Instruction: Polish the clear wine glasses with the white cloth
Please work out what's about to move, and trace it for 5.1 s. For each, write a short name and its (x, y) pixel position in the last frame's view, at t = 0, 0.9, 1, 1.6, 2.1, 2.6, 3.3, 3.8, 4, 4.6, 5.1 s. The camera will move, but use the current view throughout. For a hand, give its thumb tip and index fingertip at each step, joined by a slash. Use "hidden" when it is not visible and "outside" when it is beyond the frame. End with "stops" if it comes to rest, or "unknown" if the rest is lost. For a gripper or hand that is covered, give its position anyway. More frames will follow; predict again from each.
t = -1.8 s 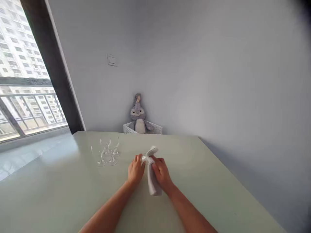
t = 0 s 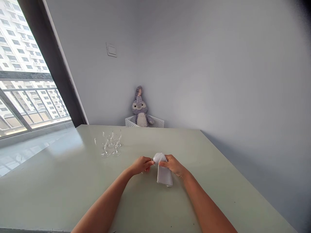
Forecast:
white cloth: (163, 170) (162, 167) (164, 168) (162, 168) (159, 171) (159, 167) (157, 149) (165, 159) (155, 165) (152, 175) (145, 164)
clear wine glass: (155, 161) (153, 158) (154, 159) (153, 160) (153, 162) (152, 159) (152, 153) (159, 158) (156, 149) (147, 154) (131, 146)
left hand: (154, 162)/(151, 169) (155, 162)/(154, 155) (155, 163)/(156, 161) (153, 163)/(153, 163) (153, 165)/(150, 169) (153, 162)/(152, 159) (150, 155)/(152, 160) (155, 161)/(157, 157) (153, 157)/(154, 152) (153, 154)/(150, 148) (134, 142)/(130, 141)
right hand: (161, 164)/(158, 164) (161, 163)/(158, 161) (163, 166)/(160, 165) (161, 167)/(159, 166) (159, 170)/(157, 166) (158, 165)/(155, 161) (158, 158)/(156, 149) (169, 147)/(166, 154) (163, 151)/(155, 155) (151, 163)/(151, 164) (153, 166)/(149, 159)

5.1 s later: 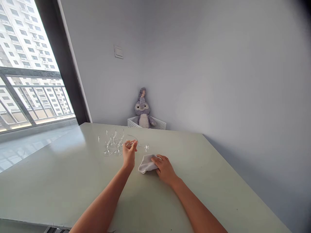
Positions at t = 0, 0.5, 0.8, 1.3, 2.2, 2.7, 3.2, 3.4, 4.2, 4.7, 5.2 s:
white cloth: (147, 164) (156, 167) (156, 167) (156, 167) (157, 162) (190, 154) (177, 157) (171, 159) (166, 167) (168, 164) (159, 154)
clear wine glass: (135, 145) (155, 156) (187, 143) (200, 143) stops
clear wine glass: (116, 144) (116, 144) (116, 144) (116, 144) (116, 145) (125, 141) (137, 145) (139, 145) (142, 147) (144, 148) (147, 151)
left hand: (137, 142)/(133, 141) (160, 163)/(154, 147) (155, 159)/(151, 149) (152, 158)/(148, 148) (122, 145)/(112, 146) (130, 144)/(125, 143) (139, 148)/(135, 144) (140, 149)/(137, 145) (142, 151)/(140, 145) (143, 151)/(141, 145) (145, 153)/(145, 147)

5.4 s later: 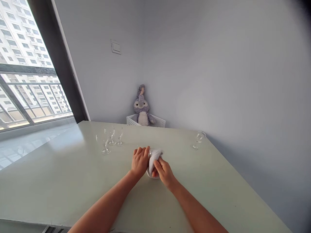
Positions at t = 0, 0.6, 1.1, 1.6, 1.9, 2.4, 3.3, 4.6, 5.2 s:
white cloth: (154, 161) (164, 173) (160, 180) (168, 170) (151, 176) (157, 171) (156, 163) (156, 183) (156, 183)
clear wine glass: (150, 154) (153, 176) (153, 175) (153, 184) (148, 189) (155, 173) (153, 157) (151, 159) (186, 144)
left hand: (148, 155)/(150, 148) (158, 171)/(158, 174) (151, 173)/(155, 165) (148, 181)/(155, 181) (151, 185)/(151, 188) (151, 179)/(149, 167) (151, 152)/(152, 151) (155, 164)/(146, 150) (157, 170)/(159, 159)
right hand: (155, 162)/(151, 163) (167, 175)/(164, 176) (165, 164)/(157, 175) (177, 165)/(174, 174) (155, 193)/(150, 177) (162, 156)/(160, 164) (158, 157)/(156, 160) (159, 160)/(158, 156) (180, 148)/(179, 148)

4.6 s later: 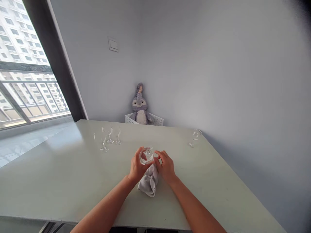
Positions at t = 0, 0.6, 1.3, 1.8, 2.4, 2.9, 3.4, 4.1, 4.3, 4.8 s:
white cloth: (149, 181) (149, 181) (149, 181) (150, 179) (149, 182) (152, 178) (162, 153) (167, 154) (153, 162) (154, 160)
clear wine glass: (147, 156) (182, 142) (187, 137) stops
clear wine glass: (117, 135) (117, 135) (117, 135) (117, 135) (118, 134) (122, 135) (136, 140) (149, 148) (149, 151) (152, 157)
left hand: (152, 161)/(142, 148) (154, 167)/(156, 157) (153, 165)/(156, 158) (124, 148)/(121, 144) (125, 137)/(116, 135) (127, 137)/(123, 137) (142, 144)/(139, 145) (147, 153)/(145, 150) (148, 154)/(147, 148) (151, 159)/(153, 153)
right hand: (156, 158)/(154, 153) (177, 146)/(176, 145) (183, 142)/(182, 143) (154, 165)/(162, 171) (152, 171)/(156, 170) (156, 161)/(160, 167) (173, 146)/(171, 144) (177, 147)/(172, 145) (160, 154)/(157, 149) (154, 164)/(152, 163)

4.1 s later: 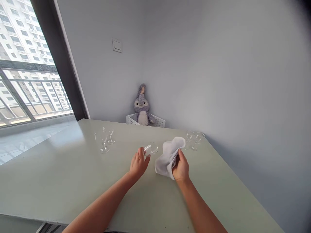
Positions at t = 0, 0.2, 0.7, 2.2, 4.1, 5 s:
white cloth: (169, 157) (154, 165) (156, 164) (159, 162) (162, 160) (157, 167)
clear wine glass: (150, 150) (150, 153) (153, 159) (154, 156) (160, 161) (158, 149)
left hand: (148, 156)/(146, 152) (149, 156)/(147, 149) (151, 162)/(154, 155) (154, 162)/(155, 155) (157, 166)/(158, 156) (152, 157)/(152, 146)
right hand: (179, 150)/(174, 148) (162, 157)/(158, 152) (154, 167)/(153, 166) (163, 161)/(159, 158) (170, 150)/(165, 152) (160, 158)/(158, 163)

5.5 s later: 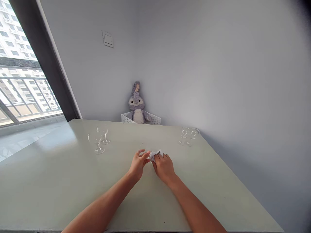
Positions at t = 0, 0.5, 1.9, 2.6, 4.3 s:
white cloth: (155, 155) (158, 164) (151, 177) (155, 176) (153, 163)
clear wine glass: (146, 156) (146, 155) (142, 155) (178, 143) (188, 140)
left hand: (148, 151)/(146, 150) (154, 163)/(149, 150) (148, 157)/(140, 146) (155, 164)/(156, 160) (100, 139)/(83, 142)
right hand: (155, 160)/(153, 160) (153, 167)/(151, 167) (150, 167)/(150, 171) (175, 147)/(174, 149) (158, 154)/(157, 160)

